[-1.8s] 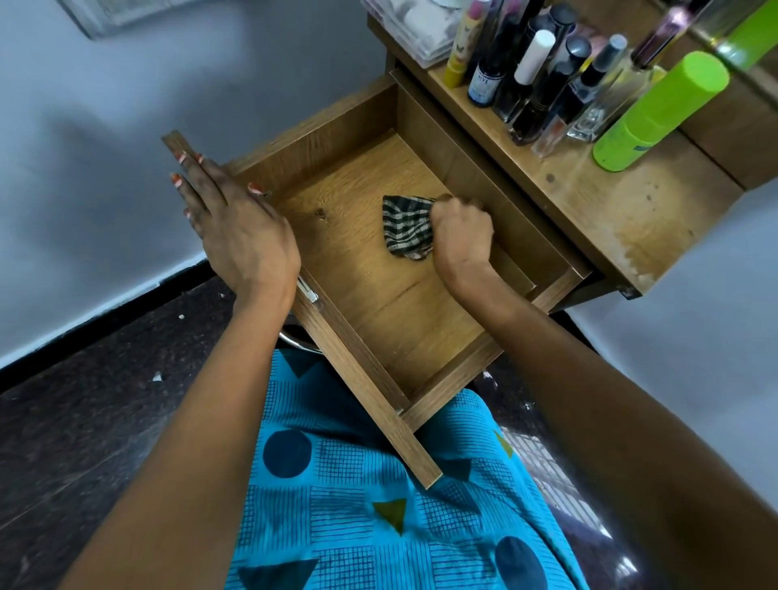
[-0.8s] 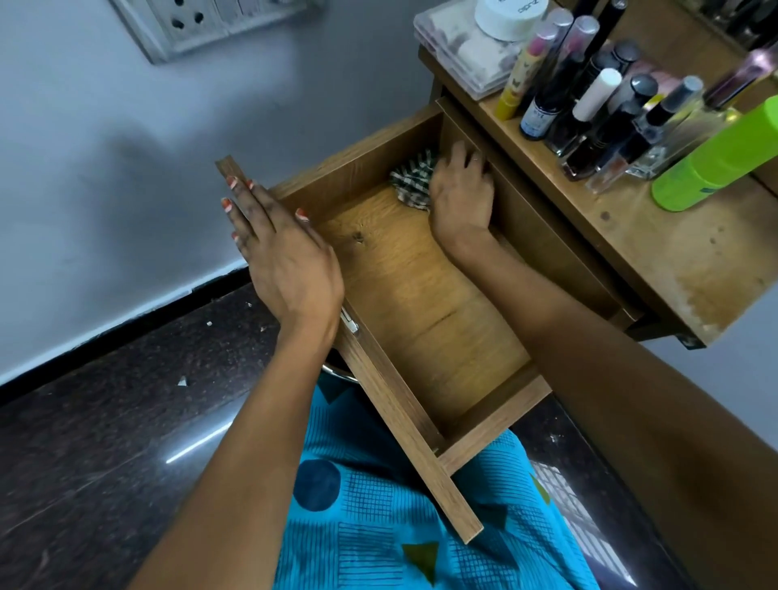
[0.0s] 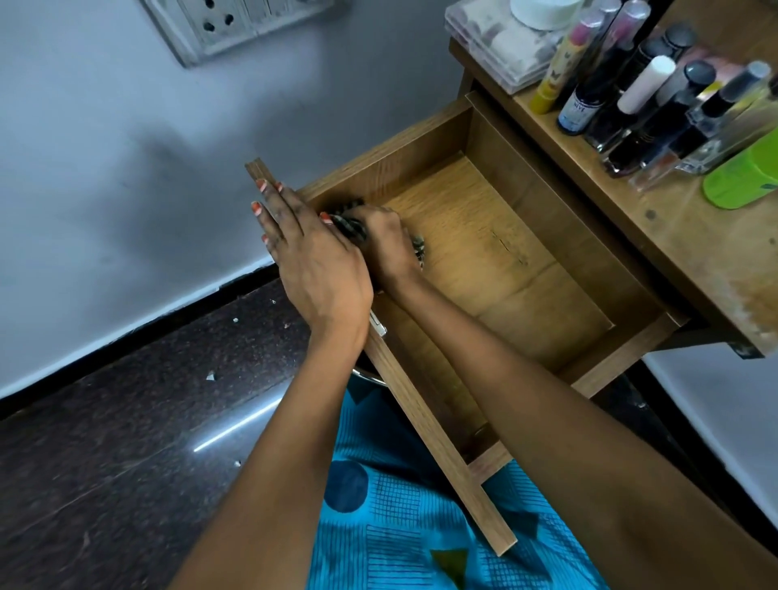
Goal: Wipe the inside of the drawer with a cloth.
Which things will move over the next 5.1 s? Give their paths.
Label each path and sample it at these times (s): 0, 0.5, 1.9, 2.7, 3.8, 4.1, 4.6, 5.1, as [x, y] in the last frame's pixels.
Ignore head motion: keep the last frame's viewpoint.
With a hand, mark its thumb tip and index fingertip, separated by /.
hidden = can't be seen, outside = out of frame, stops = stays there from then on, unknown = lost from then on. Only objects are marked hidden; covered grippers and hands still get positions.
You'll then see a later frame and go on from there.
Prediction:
green and white checked cloth: [371, 235] [351, 238] [367, 262] [377, 281] [489, 411] [497, 403] [501, 411] [517, 395]
left hand: [315, 214]/[268, 177] [312, 224]/[266, 178] stops
right hand: [339, 226]/[338, 215] [332, 232]/[334, 222] [354, 258]/[338, 243] [368, 268]/[342, 261] [458, 393]/[453, 387] [456, 387]/[459, 374] [456, 394]/[457, 388] [476, 395]/[452, 360]

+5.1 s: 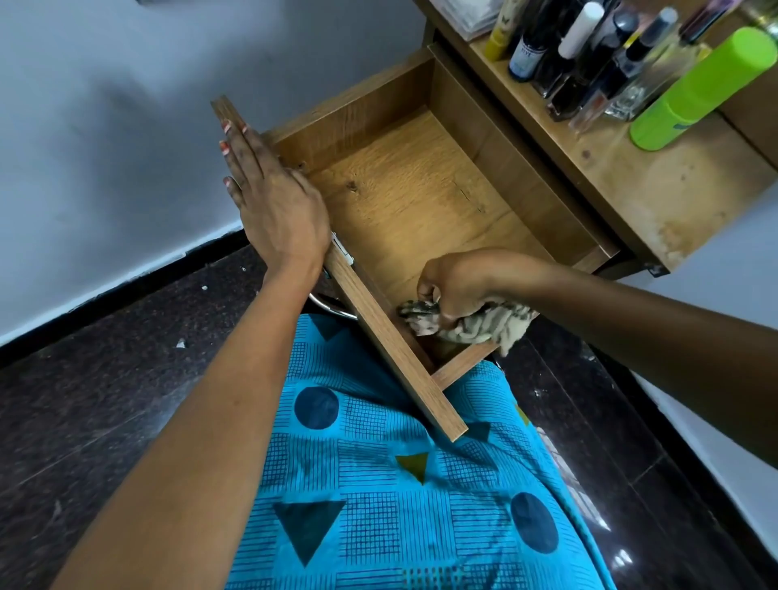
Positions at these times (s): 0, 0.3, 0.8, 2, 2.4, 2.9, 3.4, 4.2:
green and white checked cloth: [474, 321] [457, 332] [557, 262] [594, 241] [600, 228] [580, 223] [479, 156] [474, 104]
right hand: [438, 321]/[417, 296] [445, 335]/[434, 330] [507, 280]/[531, 276] [525, 253]/[529, 246] [528, 240]/[534, 225] [519, 237]/[514, 226] [478, 178]/[462, 167] [455, 146]/[450, 131]

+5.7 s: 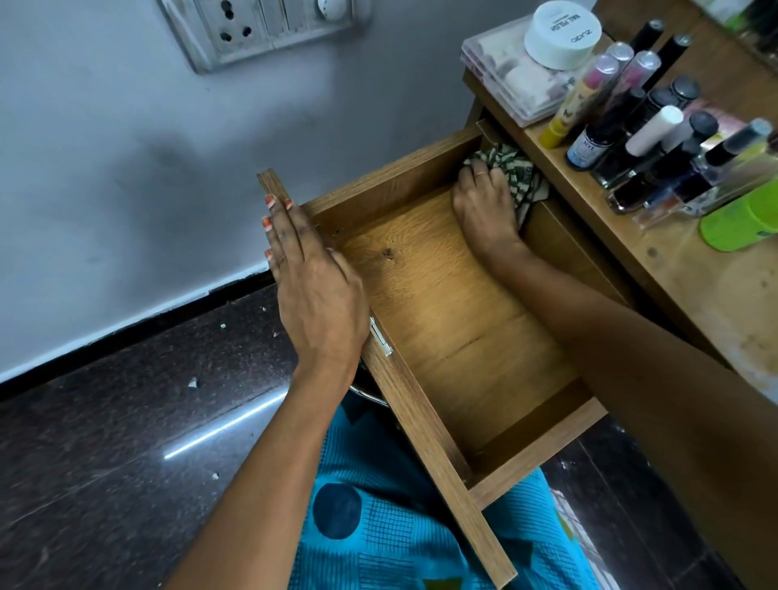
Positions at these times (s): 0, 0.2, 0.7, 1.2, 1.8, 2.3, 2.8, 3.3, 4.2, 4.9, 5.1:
green and white checked cloth: [513, 178] [507, 193] [443, 172] [348, 220] [391, 218] [356, 254] [346, 240] [340, 241] [374, 278] [387, 303] [416, 346]
right hand: [469, 192]/[463, 173] [472, 192]/[451, 168] [446, 187]/[462, 150] [365, 243]/[350, 215] [397, 219]/[402, 185] [348, 245]/[337, 223] [345, 243]/[334, 213] [349, 257]/[328, 244] [400, 307]/[365, 301] [408, 324]/[376, 310] [435, 363]/[402, 352]

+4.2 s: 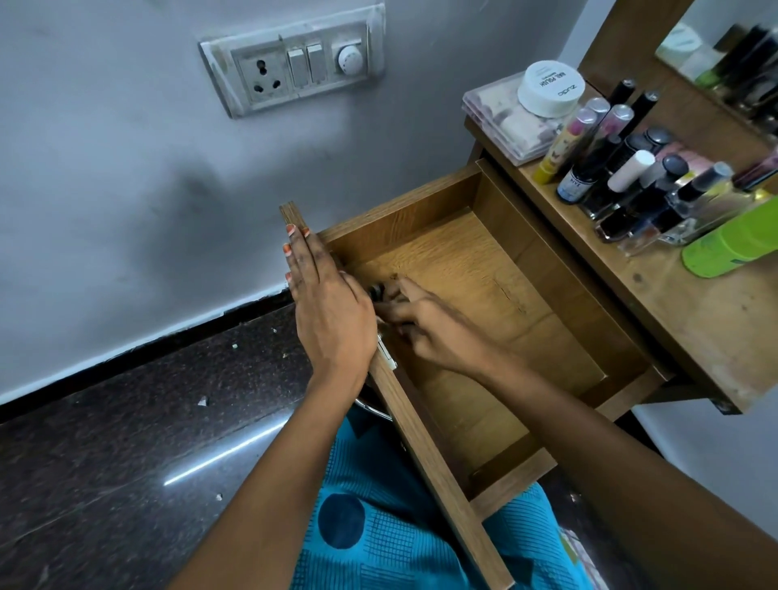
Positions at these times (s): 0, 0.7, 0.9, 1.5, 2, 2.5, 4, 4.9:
green and white checked cloth: [382, 299] [393, 323] [419, 364] [415, 370] [472, 453] [479, 458] [640, 389] [575, 288]
right hand: [405, 327]/[373, 321] [412, 343]/[382, 330] [438, 380]/[407, 370] [450, 384]/[401, 361] [510, 442]/[440, 451] [511, 450]/[449, 458] [634, 412]/[665, 384] [531, 305]/[549, 262]

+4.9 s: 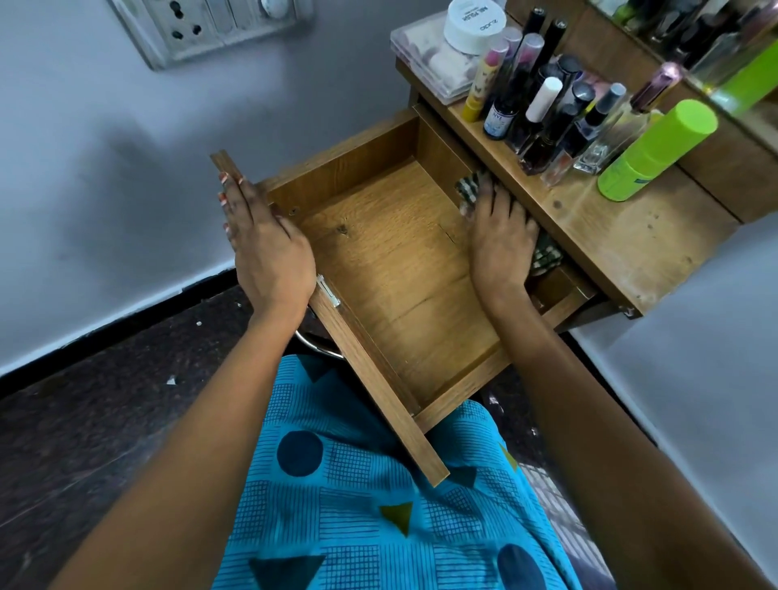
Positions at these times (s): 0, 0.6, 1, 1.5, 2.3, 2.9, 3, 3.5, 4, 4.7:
green and white checked cloth: [511, 225] [456, 172] [427, 142] [293, 194] [297, 191] [329, 216] [329, 218] [342, 270] [356, 270] [496, 283]
left hand: [271, 211]/[232, 171] [270, 211]/[230, 170] [271, 214]/[230, 171] [272, 213]/[233, 171] [273, 213]/[232, 172] [272, 213]/[231, 172] [273, 214]/[232, 174] [270, 213]/[233, 174] [281, 207]/[252, 168] [503, 236]/[497, 233]
right hand: [472, 245]/[486, 202] [454, 161]/[451, 117] [430, 135]/[416, 96] [316, 207]/[272, 164] [288, 209]/[255, 176] [288, 227]/[266, 208] [288, 226]/[268, 209] [350, 283]/[321, 277] [358, 273]/[342, 230] [470, 292]/[488, 223]

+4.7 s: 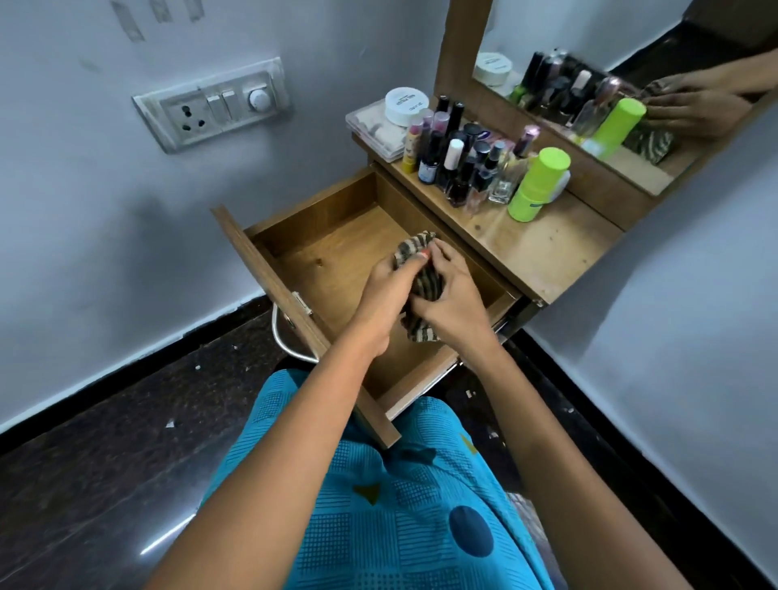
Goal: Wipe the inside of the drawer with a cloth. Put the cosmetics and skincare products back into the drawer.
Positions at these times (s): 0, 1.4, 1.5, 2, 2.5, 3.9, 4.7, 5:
green and white checked cloth: [421, 282] [568, 243] stops
lime green bottle: [539, 185] [539, 185] [539, 185] [539, 185] [538, 183] [475, 274] [480, 297] [479, 296]
clear perfume bottle with pink cap: [512, 169] [512, 169] [512, 169] [512, 169] [515, 167] [453, 257] [461, 286] [465, 281]
left hand: [427, 250]/[428, 250] [553, 241]/[528, 223] [554, 240]/[532, 224] [529, 161]/[532, 131] [520, 168]/[524, 144] [457, 267]/[467, 244] [456, 286]/[466, 263] [457, 284]/[465, 264]
right hand: [410, 295]/[421, 244] [599, 225]/[592, 211] [599, 225]/[592, 212] [550, 191]/[584, 157] [528, 185]/[561, 149] [464, 279]/[491, 245] [475, 303]/[496, 287] [474, 307]/[496, 285]

